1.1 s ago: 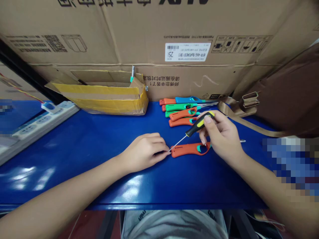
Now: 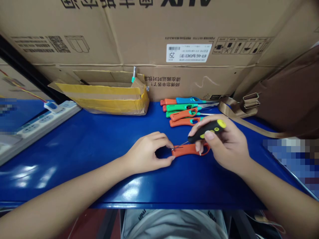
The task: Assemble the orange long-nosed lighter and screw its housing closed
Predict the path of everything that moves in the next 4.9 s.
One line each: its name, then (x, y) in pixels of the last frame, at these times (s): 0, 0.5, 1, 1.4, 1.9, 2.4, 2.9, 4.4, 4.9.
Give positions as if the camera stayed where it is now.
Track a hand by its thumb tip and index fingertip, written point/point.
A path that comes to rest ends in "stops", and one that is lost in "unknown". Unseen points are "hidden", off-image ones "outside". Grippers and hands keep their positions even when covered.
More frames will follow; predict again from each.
black and yellow screwdriver: (202, 133) (202, 133) (202, 132) (202, 133) (201, 134) (186, 128) (185, 130) (190, 132) (191, 135)
left hand: (173, 157)/(174, 151) (176, 161)/(180, 147) (175, 159)/(181, 148) (176, 159)/(181, 148) (176, 158)/(181, 148) (174, 156)/(176, 152) (175, 156)/(179, 151) stops
right hand: (203, 132)/(200, 128) (205, 128)/(203, 127) (205, 129)/(203, 127) (205, 130)/(203, 128) (202, 133)/(201, 130) (183, 129)/(174, 114) (180, 135)/(172, 114) (193, 129)/(177, 112) (189, 135)/(177, 122)

